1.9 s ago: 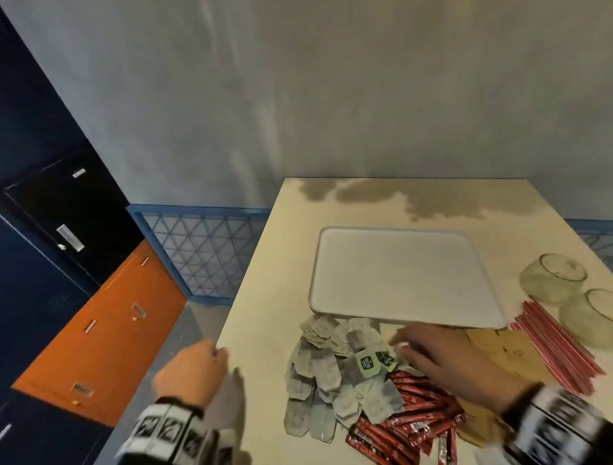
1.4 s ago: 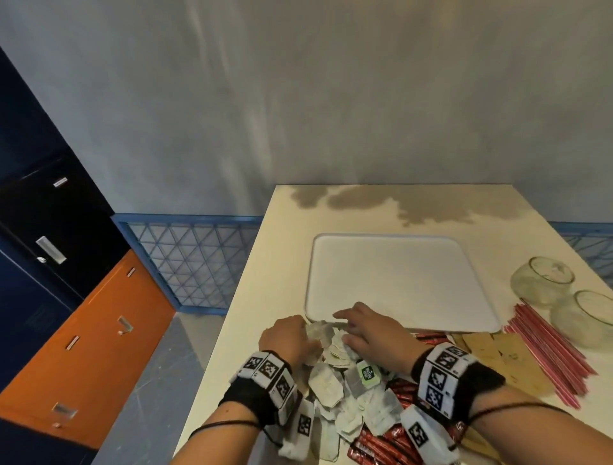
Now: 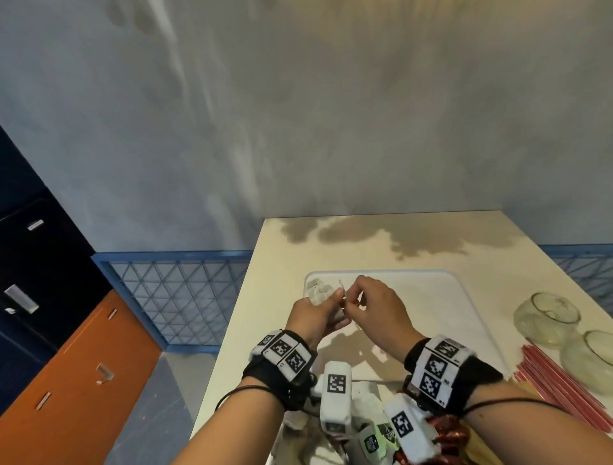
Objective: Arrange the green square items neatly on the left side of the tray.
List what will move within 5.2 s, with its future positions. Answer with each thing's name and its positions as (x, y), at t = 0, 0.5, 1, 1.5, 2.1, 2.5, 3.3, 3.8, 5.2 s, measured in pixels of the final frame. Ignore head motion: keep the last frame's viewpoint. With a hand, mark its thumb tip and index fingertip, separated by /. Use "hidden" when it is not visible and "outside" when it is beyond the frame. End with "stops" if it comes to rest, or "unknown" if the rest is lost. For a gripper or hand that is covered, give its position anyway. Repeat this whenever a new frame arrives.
tea bag with green tag: (340, 294) (326, 284) (313, 275) (315, 270) (314, 263) (314, 263) (314, 263) (314, 263) (314, 269)
tea bag with green tag: hidden hidden hidden hidden (337, 286) (335, 280) (334, 278) (329, 271) (328, 272)
tea bag with green tag: (318, 290) (308, 278) (284, 278) (287, 281) (315, 274) (316, 272) (300, 274) (299, 276) (348, 277)
left hand: (343, 292)/(345, 298) (325, 286)/(326, 288) (298, 282)/(302, 286) (291, 283)/(298, 282) (329, 277)/(331, 283) (330, 276)/(333, 278) (298, 282)/(310, 278) (298, 277)/(302, 279) (319, 284)/(313, 271)
right hand: (345, 301)/(352, 302) (333, 276)/(332, 276) (322, 269)/(319, 270) (321, 258)/(323, 255) (336, 269)/(343, 277) (341, 261)/(335, 266) (338, 269)/(339, 272) (331, 258)/(336, 257) (351, 277)/(354, 278)

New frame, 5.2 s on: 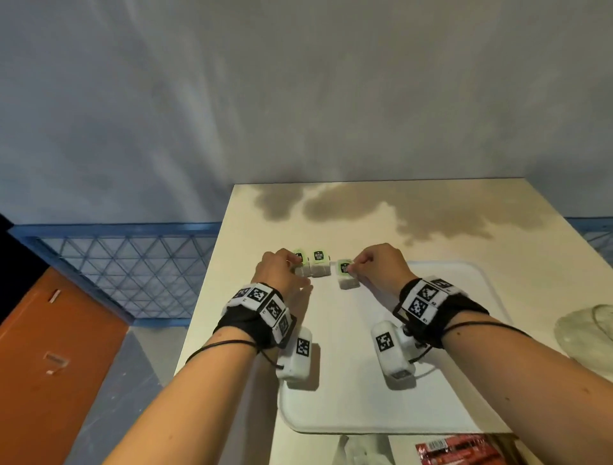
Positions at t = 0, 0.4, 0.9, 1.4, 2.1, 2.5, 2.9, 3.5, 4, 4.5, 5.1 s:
tea bag with green tag: (346, 273) (338, 264) stops
tea bag with green tag: hidden hidden hidden hidden (395, 448) (401, 413) (394, 384) (358, 351) (329, 301) (300, 272) (300, 275)
tea bag with green tag: hidden hidden hidden hidden (362, 464) (352, 410) (355, 393) (330, 334) (268, 297) (261, 295) (302, 316)
left hand: (307, 283)/(298, 264) (296, 280)/(297, 263) (318, 388)/(306, 363) outside outside/(377, 423) (375, 420)/(404, 402) (373, 410)/(389, 411) (345, 356)/(353, 362) (287, 306)/(293, 316) (279, 302)/(286, 310) (317, 316)/(321, 317)
right hand: (349, 273)/(354, 275) (339, 258)/(346, 259) (350, 399)/(352, 390) outside outside (408, 439)/(391, 430) (403, 399)/(394, 387) (367, 336)/(360, 307) (340, 291)/(339, 296) (307, 260)/(306, 264) (313, 296)/(308, 289)

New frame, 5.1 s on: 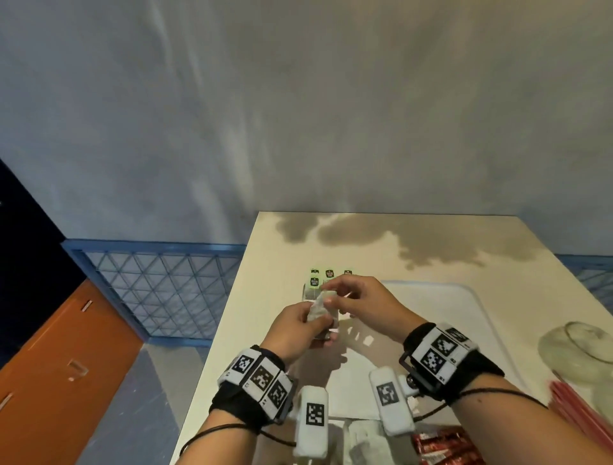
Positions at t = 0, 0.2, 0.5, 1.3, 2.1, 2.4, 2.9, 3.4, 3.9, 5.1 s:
tea bag with green tag: (325, 303) (343, 314) (363, 325) (346, 322) (331, 287) stops
tea bag with green tag: (316, 314) (327, 322) (334, 321) (322, 314) (296, 296) (307, 304) (348, 305) (349, 312) (349, 309) (350, 290)
left hand: (329, 316)/(332, 317) (347, 338)/(343, 326) (345, 332)/(350, 327) (340, 323)/(342, 322) (297, 308)/(307, 303) (307, 302)/(310, 300) (347, 307)/(335, 294) (343, 305)/(354, 309) (322, 306)/(327, 303) (327, 352)/(321, 338)
right hand: (326, 297)/(322, 292) (345, 308)/(348, 312) (369, 317)/(380, 325) (350, 312)/(350, 315) (334, 273)/(334, 277) (334, 275)/(334, 273) (354, 288)/(360, 297) (357, 293)/(359, 301) (363, 299)/(360, 306) (370, 356)/(369, 360)

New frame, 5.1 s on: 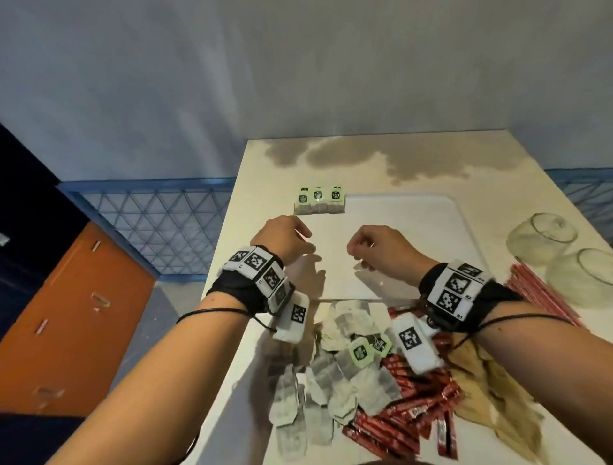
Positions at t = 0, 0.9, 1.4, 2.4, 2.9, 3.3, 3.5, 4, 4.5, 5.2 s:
tea bag with green tag: hidden (364, 325) (355, 312) (360, 289) (353, 279) (344, 258) (342, 245) (315, 217) (302, 206) (302, 207)
left hand: (315, 248)/(309, 237) (329, 338)/(324, 323) (340, 301)/(337, 290) (350, 273)/(356, 271) (352, 260)/(353, 260) (341, 249)/(342, 248) (336, 236)/(336, 237) (286, 229)/(290, 231) (287, 218)/(293, 228) (325, 244)/(325, 255)
right hand: (352, 248)/(351, 251) (374, 322)/(375, 307) (357, 310)/(361, 304) (358, 271)/(361, 271) (358, 251)/(366, 260) (359, 244)/(350, 235) (341, 227)/(343, 226) (320, 209)/(322, 212) (308, 194)/(308, 194) (331, 216)/(340, 222)

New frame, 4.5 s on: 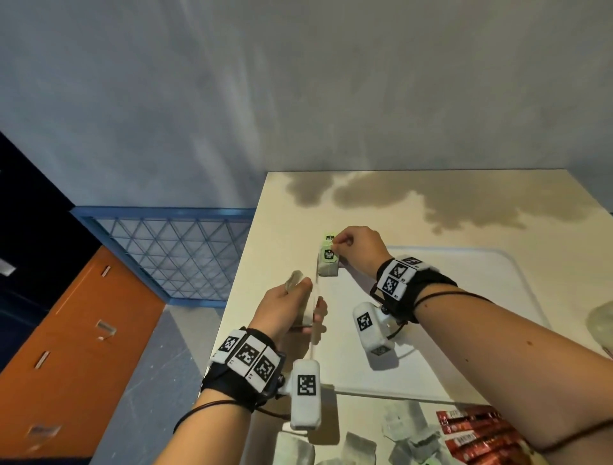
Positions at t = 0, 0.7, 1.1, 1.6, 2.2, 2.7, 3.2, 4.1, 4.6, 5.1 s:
tea bag with green tag: hidden (370, 300) (374, 342) (373, 324) (359, 278) (346, 261) stops
tea bag with green tag: hidden hidden hidden hidden hidden hidden (343, 292) (392, 310) (374, 271) (368, 266)
left hand: (312, 282)/(318, 292) (360, 326)/(359, 339) (359, 311)/(359, 319) (370, 323)/(372, 318) (311, 284)/(318, 290) (318, 285)/(320, 292) (363, 296)/(348, 300) (393, 309)/(389, 315) (315, 268)/(322, 273) (292, 245)/(310, 257)
right hand: (335, 246)/(335, 245) (370, 294)/(381, 304) (373, 323)/(389, 334) (383, 312)/(384, 307) (368, 272)/(370, 277) (352, 252)/(359, 250) (355, 289)/(360, 300) (403, 303)/(402, 298) (383, 267)/(384, 276) (368, 260)/(376, 252)

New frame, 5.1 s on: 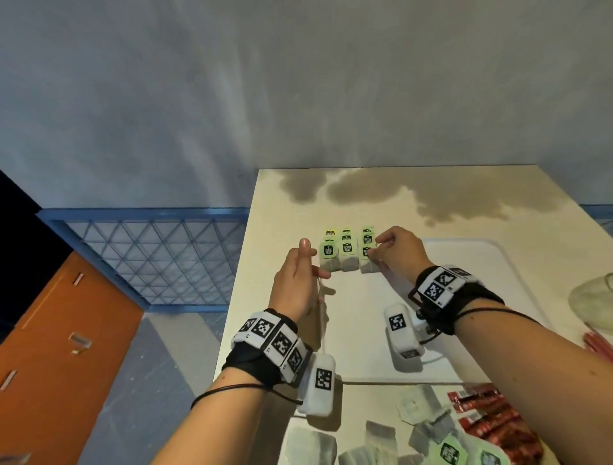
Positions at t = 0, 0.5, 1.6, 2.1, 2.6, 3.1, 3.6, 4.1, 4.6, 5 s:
tea bag with green tag: hidden (343, 280) (364, 316) (331, 265) stops
tea bag with green tag: hidden hidden hidden hidden hidden (363, 459) (361, 410) (395, 415) (390, 405) (381, 389)
tea bag with green tag: hidden hidden hidden hidden hidden (393, 458) (408, 432) (418, 437) hidden hidden
left hand: (302, 239)/(318, 251) (334, 237)/(335, 238) (342, 300)/(347, 301) (303, 284)/(310, 281) (330, 308)/(331, 302) outside/(372, 421) (370, 412)/(358, 422) (421, 414)/(418, 404) (407, 419)/(409, 403) (393, 402)/(400, 385)
right hand: (370, 253)/(377, 245) (344, 282)/(345, 287) (366, 302)/(371, 306) (333, 253)/(335, 256) (350, 296)/(350, 287) (406, 453)/(396, 424) (405, 426)/(415, 430) (425, 427)/(412, 426) (449, 435)/(421, 427) (440, 461)/(453, 457)

